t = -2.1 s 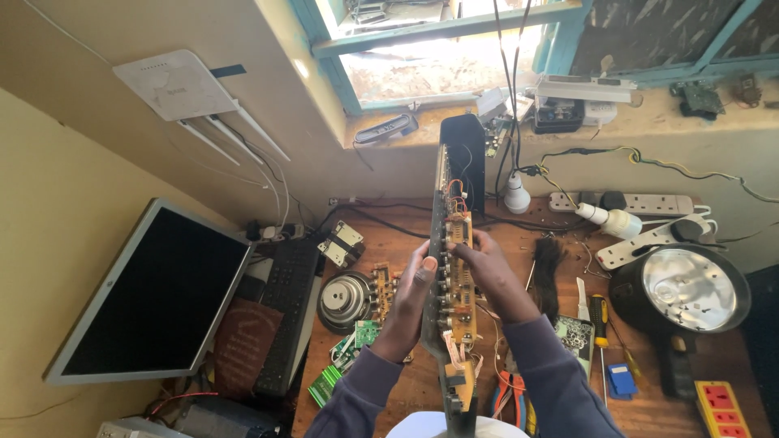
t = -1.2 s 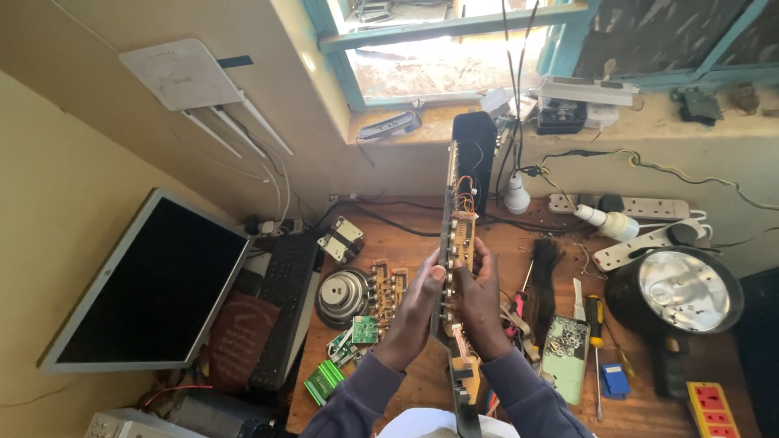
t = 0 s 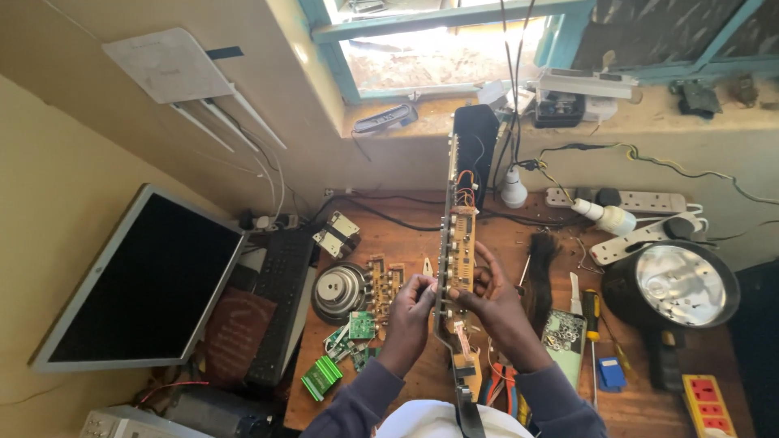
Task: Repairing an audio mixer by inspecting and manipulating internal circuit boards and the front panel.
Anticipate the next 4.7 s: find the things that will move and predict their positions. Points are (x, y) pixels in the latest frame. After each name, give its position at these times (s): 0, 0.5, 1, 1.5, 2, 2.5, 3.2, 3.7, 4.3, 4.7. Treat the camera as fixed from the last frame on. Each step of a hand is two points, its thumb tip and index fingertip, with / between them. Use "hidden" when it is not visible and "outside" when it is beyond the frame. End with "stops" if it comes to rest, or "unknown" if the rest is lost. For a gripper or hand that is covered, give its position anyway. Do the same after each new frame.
left hand: (436, 284)/(438, 293) (433, 312)/(439, 310) (437, 312)/(440, 316) (440, 315)/(442, 312) (443, 289)/(444, 286) (438, 271)/(441, 275) (439, 258)/(445, 261) (441, 242)/(445, 246) (441, 237)/(444, 241) (434, 240)/(440, 246)
right hand: (449, 293)/(472, 242) (450, 312)/(475, 248) (449, 317)/(477, 248) (461, 293)/(476, 253) (455, 287)/(473, 254) (450, 271)/(472, 253) (458, 244)/(474, 250) (457, 240)/(475, 251) (455, 243)/(474, 240) (557, 305)/(563, 295)

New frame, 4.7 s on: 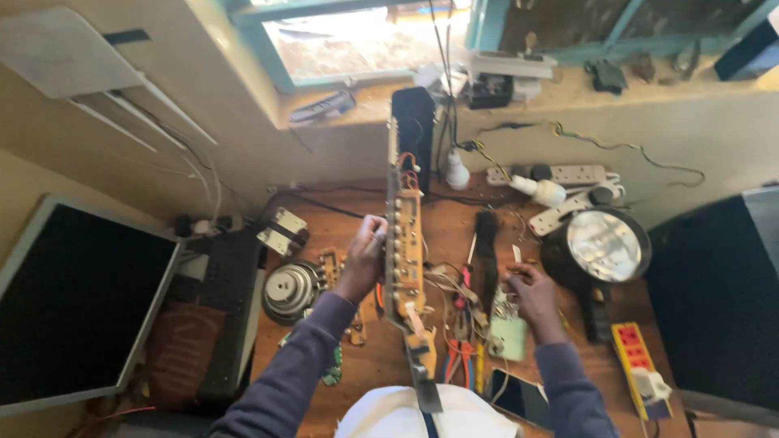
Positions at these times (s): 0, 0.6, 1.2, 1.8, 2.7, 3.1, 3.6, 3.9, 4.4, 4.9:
black mixer front panel with attached circuit boards: (400, 249) (399, 253) (400, 256) (389, 264) (389, 275) (391, 276) (391, 277) (390, 263) (360, 264) (346, 264)
small metal nut: hidden hidden (513, 275) (394, 215) (399, 209) (402, 203) (405, 207) (388, 227) (358, 261) (349, 209)
left hand: (382, 226)/(389, 232) (383, 230)/(390, 233) (384, 230)/(390, 235) (377, 232)/(381, 234) (394, 210)/(394, 207) (399, 208)/(397, 207) (401, 207)/(397, 210) (350, 216)/(358, 211) (349, 275)/(357, 272) (341, 212)/(348, 209)
right hand: (505, 277)/(509, 267) (512, 311)/(509, 303) (517, 278)/(516, 271) (391, 218)/(393, 212) (400, 210)/(395, 205) (402, 211)/(404, 198) (399, 215)/(405, 198) (402, 227)/(424, 198) (368, 224)/(348, 235) (328, 231)/(335, 220)

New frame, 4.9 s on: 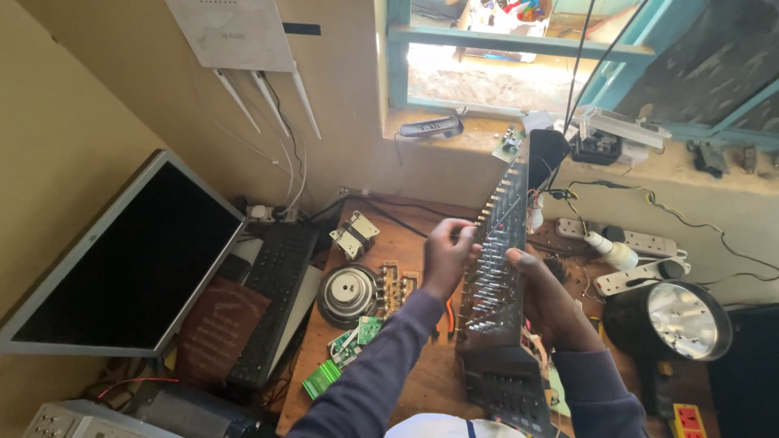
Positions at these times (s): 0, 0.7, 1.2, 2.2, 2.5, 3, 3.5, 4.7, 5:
black mixer front panel with attached circuit boards: (499, 281) (498, 279) (497, 275) (505, 274) (511, 277) (505, 281) (502, 281) (510, 270) (511, 271)
small metal nut: (476, 227) (493, 228) (498, 226) (499, 220) (503, 227) (503, 230) (502, 228) hidden hidden
left hand: (469, 229)/(473, 228) (492, 232)/(494, 227) (489, 232)/(498, 223) (490, 228)/(491, 204) (503, 236)/(503, 221) (504, 231)/(501, 228) stops
right hand: (499, 246)/(485, 237) (499, 244)/(487, 231) (504, 245)/(494, 228) (508, 238)/(508, 225) (513, 239)/(515, 230) (514, 235)/(498, 233) (501, 241)/(496, 227) (517, 244)/(488, 235) (521, 243)/(487, 224)

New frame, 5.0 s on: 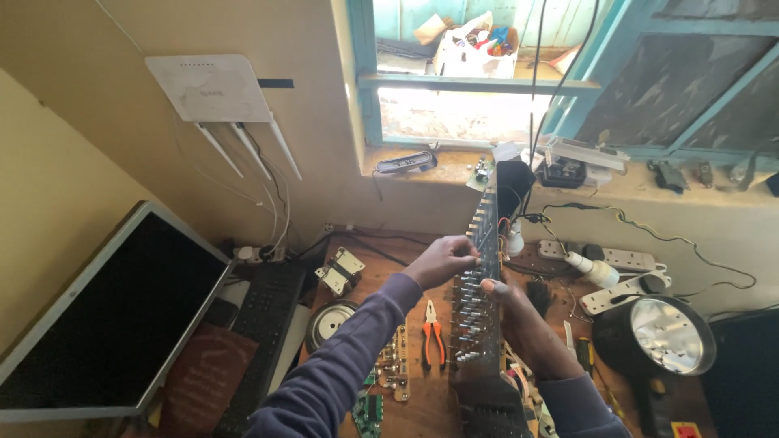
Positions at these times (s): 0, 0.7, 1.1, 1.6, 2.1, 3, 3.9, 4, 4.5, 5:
right hand: (483, 279)/(454, 261) (482, 282)/(459, 259) (485, 282)/(461, 265) (482, 282)/(462, 260) (481, 282)/(457, 261) (484, 278)/(466, 255) stops

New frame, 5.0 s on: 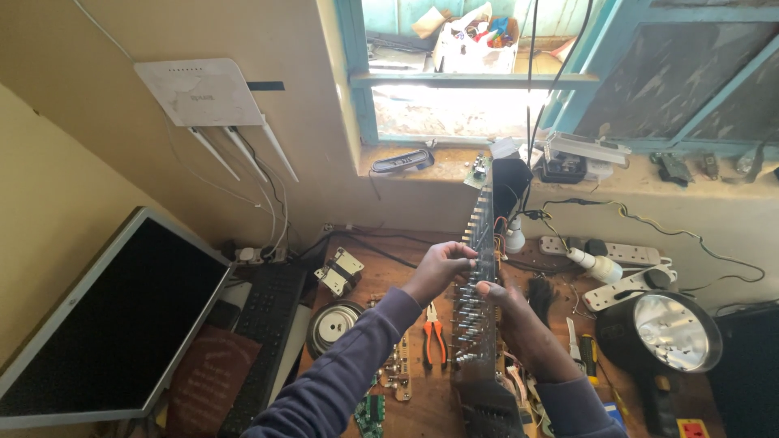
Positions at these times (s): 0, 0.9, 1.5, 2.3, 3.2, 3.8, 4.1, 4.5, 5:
left hand: (474, 264)/(475, 258) (476, 264)/(476, 260) (477, 253)/(474, 248) (477, 264)/(476, 259) (477, 257)/(470, 269) (469, 250)/(458, 273) (474, 265)/(475, 260) (476, 261)/(474, 264) (464, 253)/(462, 250)

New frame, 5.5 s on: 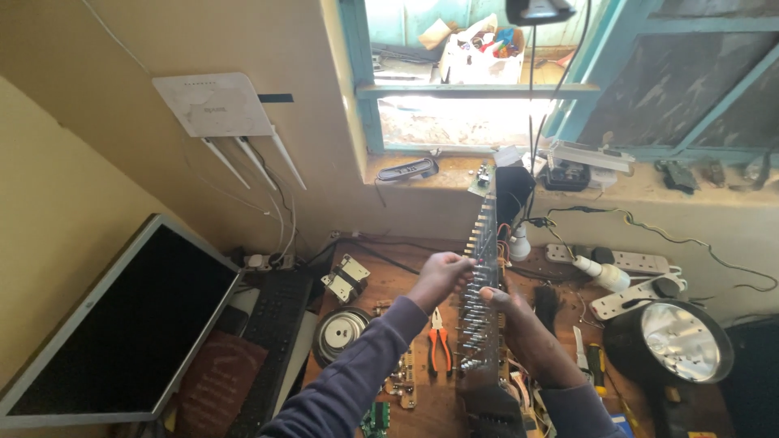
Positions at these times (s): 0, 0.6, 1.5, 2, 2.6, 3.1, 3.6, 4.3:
left hand: (475, 261)/(473, 269) (480, 263)/(475, 267) (471, 262)/(471, 265) (476, 270)/(476, 265) (481, 270)/(475, 268) (481, 268)/(475, 270) (483, 270)/(477, 268) (484, 267)/(491, 264)

